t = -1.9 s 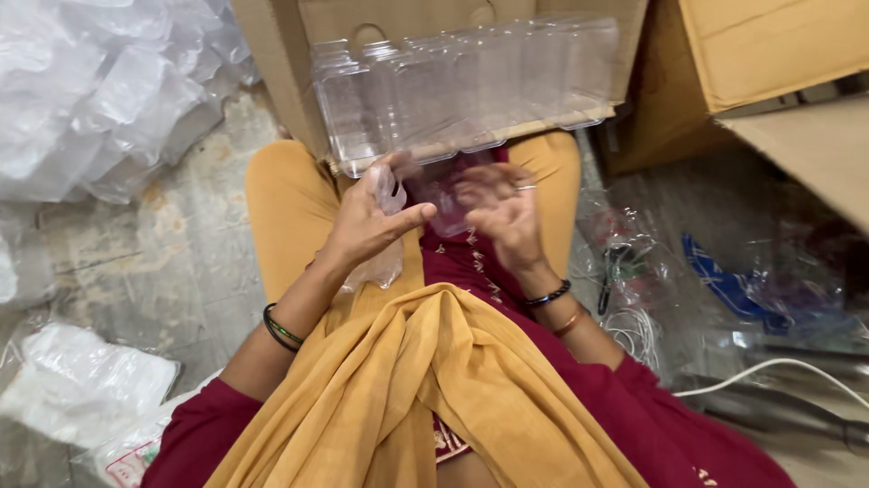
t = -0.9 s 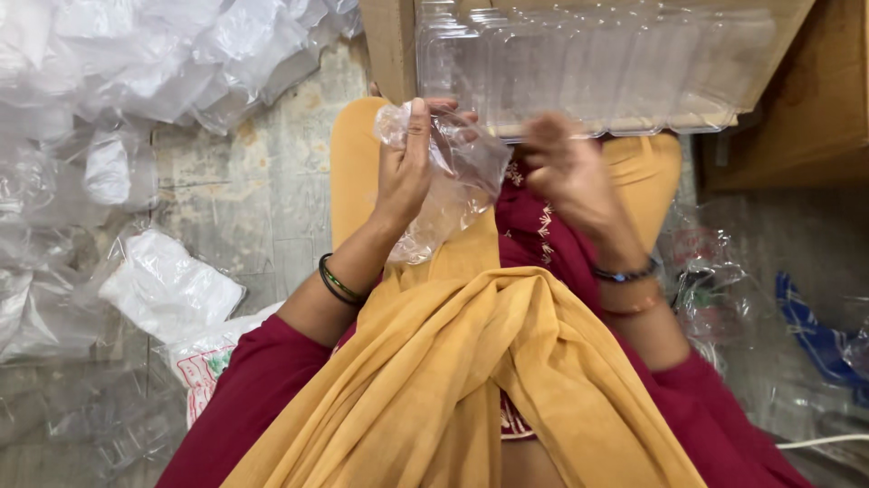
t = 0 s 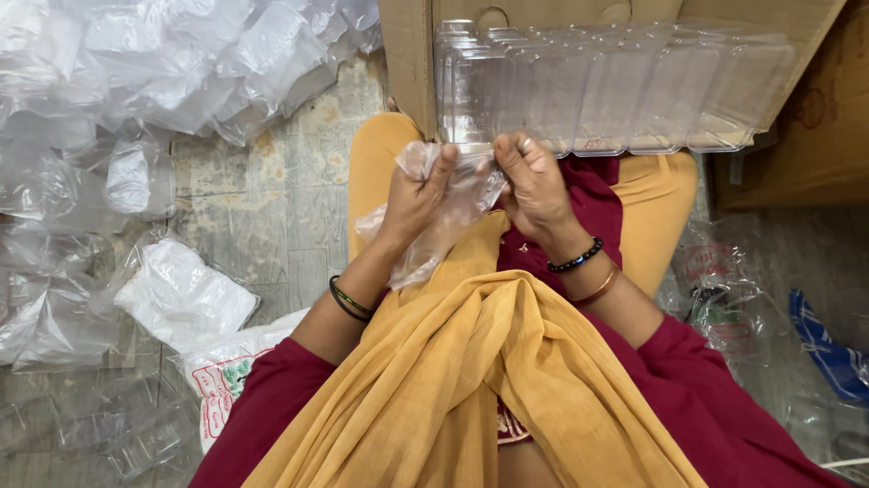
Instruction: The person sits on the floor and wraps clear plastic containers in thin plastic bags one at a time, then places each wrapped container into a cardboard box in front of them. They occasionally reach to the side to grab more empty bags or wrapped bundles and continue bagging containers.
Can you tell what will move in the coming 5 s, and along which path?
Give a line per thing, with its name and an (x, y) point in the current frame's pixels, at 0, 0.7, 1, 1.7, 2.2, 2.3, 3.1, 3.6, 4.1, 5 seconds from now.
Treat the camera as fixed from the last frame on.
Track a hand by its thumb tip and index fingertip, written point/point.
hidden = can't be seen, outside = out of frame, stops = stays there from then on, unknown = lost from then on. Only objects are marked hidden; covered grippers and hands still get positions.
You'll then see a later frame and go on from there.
thin plastic bag: (445, 203) (449, 107) (405, 159) (362, 192) (245, 69) hidden hidden hidden hidden hidden
clear plastic container: (471, 102) (480, 107) (431, 149) (364, 188) (244, 62) hidden hidden hidden hidden hidden
thin plastic bag: hidden hidden hidden hidden hidden (312, 122) (413, 181) (434, 183) (456, 191) (529, 112)
clear plastic container: hidden hidden hidden hidden hidden hidden (522, 94) (522, 94) (522, 94) (527, 136)
left hand: (449, 148)/(451, 174) (441, 74)/(449, 61) (390, 133)/(404, 125) (315, 155)/(336, 167) (262, 27)/(268, 48) (278, 54)/(308, 53) (417, 126)/(423, 127) (433, 146)/(433, 141) (431, 143)/(450, 162) (500, 60)/(505, 57)
right hand: (506, 144)/(498, 158) (510, 61)/(515, 62) (475, 122)/(469, 132) (383, 162)/(388, 160) (418, 178)/(420, 165) (406, 157)/(411, 130) (462, 119)/(459, 115) (468, 141)/(465, 139) (497, 153)/(476, 164) (570, 61)/(574, 63)

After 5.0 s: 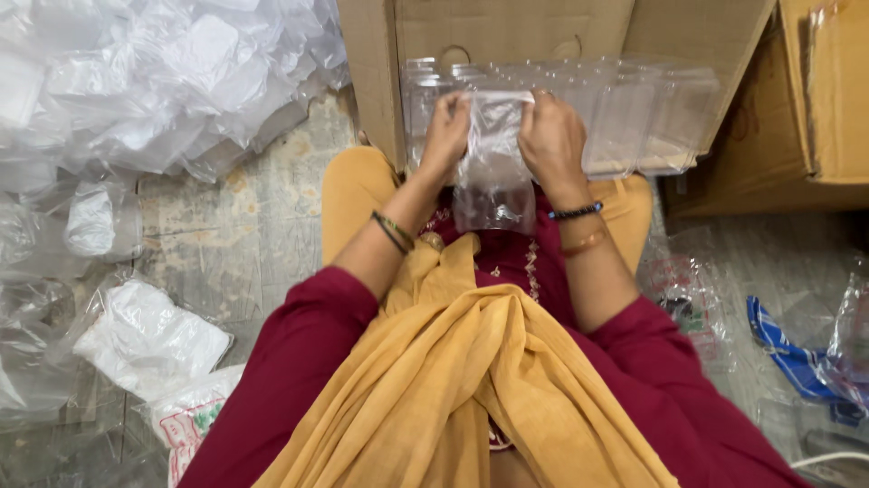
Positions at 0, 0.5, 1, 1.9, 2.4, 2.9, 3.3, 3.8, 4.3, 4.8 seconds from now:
white pack of plastic bags: (152, 339) (152, 339) (152, 339) (152, 339) (152, 339) (152, 335) (250, 273) (247, 245) (260, 191) (347, 207)
printed packet of bags: (194, 413) (194, 413) (194, 413) (194, 413) (243, 417) (209, 440) stops
thin plastic bag: (494, 142) (360, 220) (280, 156) hidden hidden hidden hidden hidden hidden hidden
clear plastic container: (494, 165) (358, 217) (274, 154) hidden hidden hidden hidden hidden hidden hidden
left hand: (465, 95)/(469, 93) (334, 207)/(351, 207) (232, 140)/(250, 160) (106, 378)/(91, 411) (218, 399)/(194, 407) (212, 319)/(185, 321) (257, 276)/(221, 282) (234, 244)/(221, 236) (246, 213)/(255, 191) (320, 216)/(311, 204)
right hand: (529, 96)/(533, 98) (391, 199)/(396, 217) (346, 186)/(348, 174) (373, 202)/(374, 196) (378, 200)/(380, 197) (376, 202)/(375, 198) (375, 202)/(373, 198) (368, 208)/(367, 201) (336, 196)/(325, 168) (411, 229)/(401, 210)

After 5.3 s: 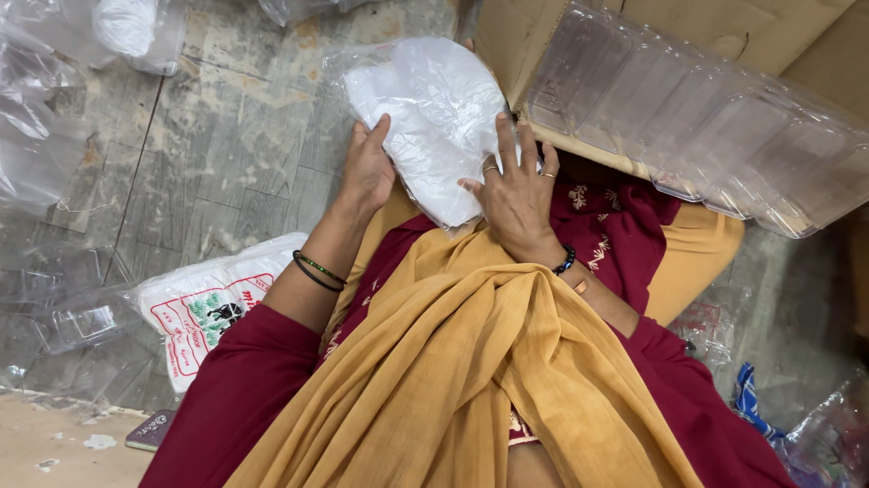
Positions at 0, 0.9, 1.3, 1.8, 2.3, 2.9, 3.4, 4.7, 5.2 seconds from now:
white pack of plastic bags: (428, 125) (440, 130) (352, 125) (230, 167) stops
bunch of thin plastic bags: hidden hidden (542, 94) (517, 96) (541, 124) (556, 158) (556, 159) (532, 193) (548, 123)
thin plastic bag: hidden hidden hidden hidden hidden hidden hidden (570, 191) (655, 117)
left hand: (387, 119)/(384, 107) (390, 94)/(408, 93) (277, 102)/(285, 96) (490, 158)/(511, 147) (537, 63)/(572, 70) (562, 72)/(552, 94) (597, 99)/(597, 101) (562, 130)/(558, 155) (670, 68)/(675, 59)
right hand: (467, 185)/(491, 151) (473, 165)/(479, 153) (601, 138)/(592, 128) (580, 149)/(571, 140) (551, 218)/(533, 208) (606, 131)/(593, 118) (640, 109)/(624, 103) (622, 153)/(608, 153) (735, 114)/(749, 104)

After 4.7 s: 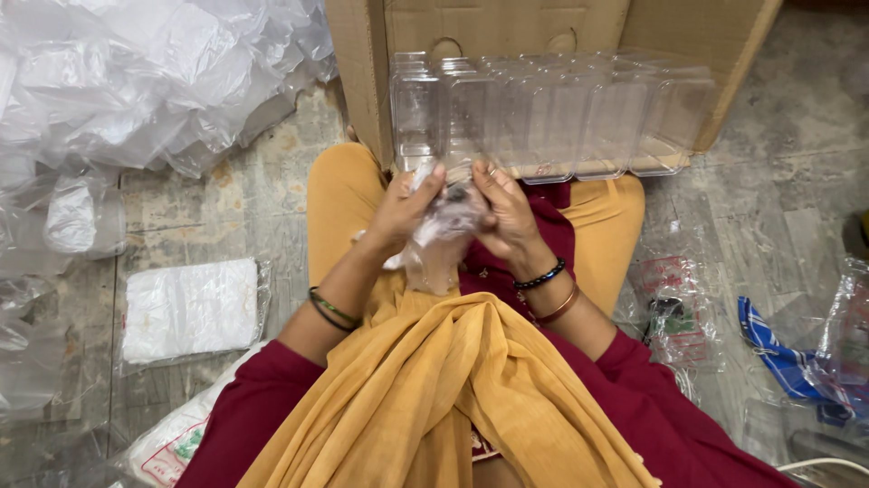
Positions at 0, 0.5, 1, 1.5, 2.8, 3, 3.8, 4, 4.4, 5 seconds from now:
bunch of thin plastic bags: (432, 230) (438, 165) (373, 268) (303, 274) (398, 182) (404, 190) (438, 203) (510, 162) (443, 175) (374, 274)
thin plastic bag: (455, 217) (511, 127) (350, 223) (280, 224) (198, 186) stops
clear plastic container: (505, 129) (529, 131) (350, 220) (280, 221) (196, 183) stops
thin plastic bag: hidden hidden hidden hidden hidden hidden (488, 220) (563, 151) (488, 183) (442, 258)
clear plastic container: hidden hidden hidden hidden hidden hidden (601, 121) (593, 133) (504, 164) (444, 252)
left hand: (433, 170)/(444, 190) (509, 85)/(512, 76) (331, 208)/(346, 206) (243, 214)/(269, 216) (411, 147)/(403, 146) (413, 148)/(415, 151) (470, 162)/(485, 153) (567, 109)/(574, 98) (481, 120)/(485, 130) (401, 213)/(417, 220)
right hand: (484, 169)/(474, 173) (576, 98)/(582, 86) (388, 199)/(379, 212) (342, 203)/(343, 197) (437, 137)/(436, 139) (448, 151)/(438, 162) (575, 173)/(573, 161) (638, 98)/(641, 103) (550, 137)/(540, 158) (456, 169)/(452, 166)

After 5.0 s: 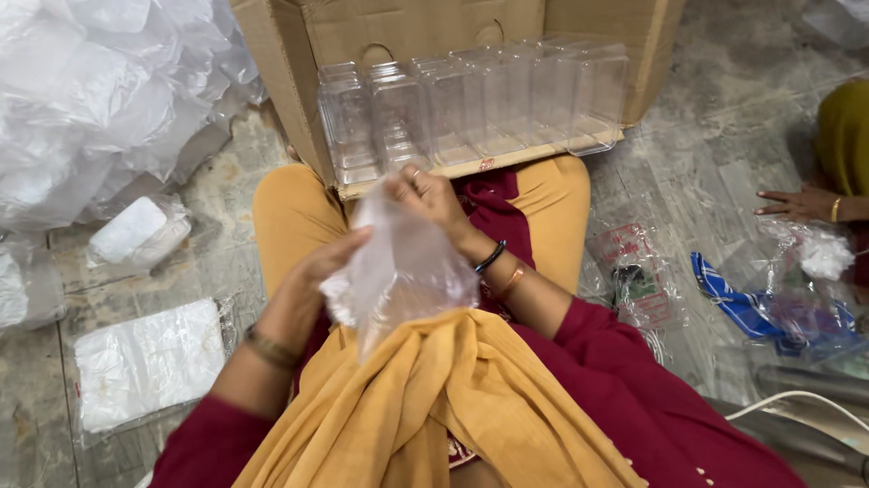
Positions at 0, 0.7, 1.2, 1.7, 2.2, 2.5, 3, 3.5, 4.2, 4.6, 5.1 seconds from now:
bunch of thin plastic bags: (342, 291) (207, 285) (326, 201) (367, 233) (389, 178) (381, 199) (311, 322) (189, 290) (284, 217) (314, 202) (290, 239)
thin plastic bag: (407, 264) (205, 259) stops
clear plastic container: (407, 258) (203, 259) stops
thin plastic bag: hidden hidden hidden (384, 214) (432, 156) (437, 199) (347, 277) (144, 224) (106, 213) stops
clear plastic container: hidden hidden hidden (432, 125) (439, 134) (434, 179) (339, 273) (139, 223) (104, 210) stops
thin plastic bag: hidden hidden hidden hidden hidden hidden hidden hidden hidden (342, 195) (359, 244)
left hand: (359, 226)/(377, 229) (190, 223)/(164, 223) (322, 167)/(324, 153) (357, 179)/(376, 188) (399, 96)/(400, 91) (384, 134)/(394, 137) (297, 240)/(335, 231) (91, 222)/(135, 239) (247, 190)/(255, 167) (319, 187)/(311, 175) (295, 197)/(320, 198)
right hand: (405, 173)/(401, 171) (427, 152)/(474, 85) (365, 175)/(362, 163) (408, 158)/(403, 175) (475, 85)/(480, 91) (462, 138)/(450, 141) (334, 211)/(337, 215) (320, 221)/(331, 219) (308, 194)/(311, 188) (355, 171)/(356, 176) (394, 175)/(388, 178)

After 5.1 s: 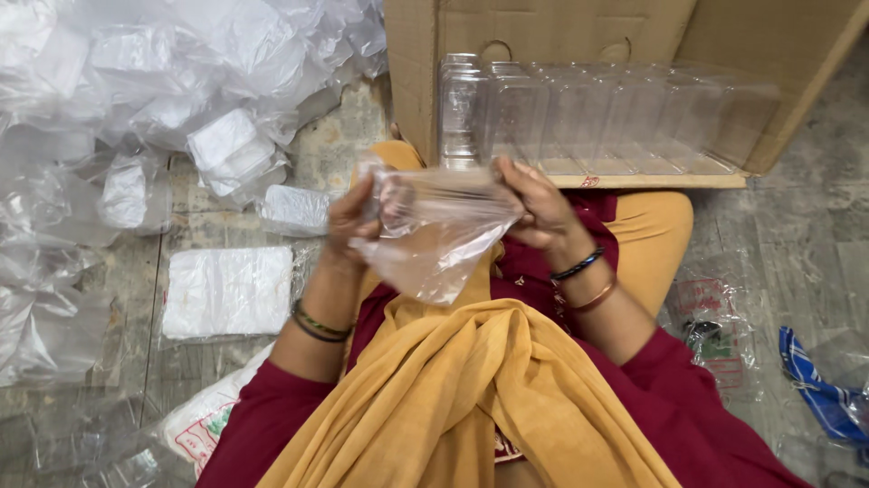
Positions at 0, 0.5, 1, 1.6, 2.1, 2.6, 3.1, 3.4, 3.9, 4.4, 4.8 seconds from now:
bunch of thin plastic bags: (387, 210) (382, 170) (371, 148) (348, 297) (311, 267) (323, 206) (378, 166) (408, 180) (446, 202) (454, 194) (444, 201)
thin plastic bag: (445, 230) (466, 143) (420, 193) (412, 242) (303, 211) (315, 158) stops
clear plastic container: (464, 119) (470, 122) (429, 166) (412, 242) (302, 210) (314, 158) stops
left hand: (401, 172)/(424, 179) (444, 102)/(445, 99) (393, 141)/(400, 125) (371, 223)/(382, 229) (237, 212)/(248, 211) (276, 168)/(304, 141) (390, 154)/(396, 136) (419, 159)/(417, 165) (455, 174)/(459, 187) (466, 170)/(463, 196) (449, 172)/(448, 191)
right hand: (499, 172)/(491, 174) (495, 96)/(498, 95) (476, 136)/(474, 141) (418, 204)/(417, 203) (383, 210)/(386, 201) (353, 203)/(352, 173) (417, 166)/(416, 156) (458, 160)/(455, 158) (491, 164)/(485, 171) (518, 165)/(504, 179) (523, 140)/(537, 138)

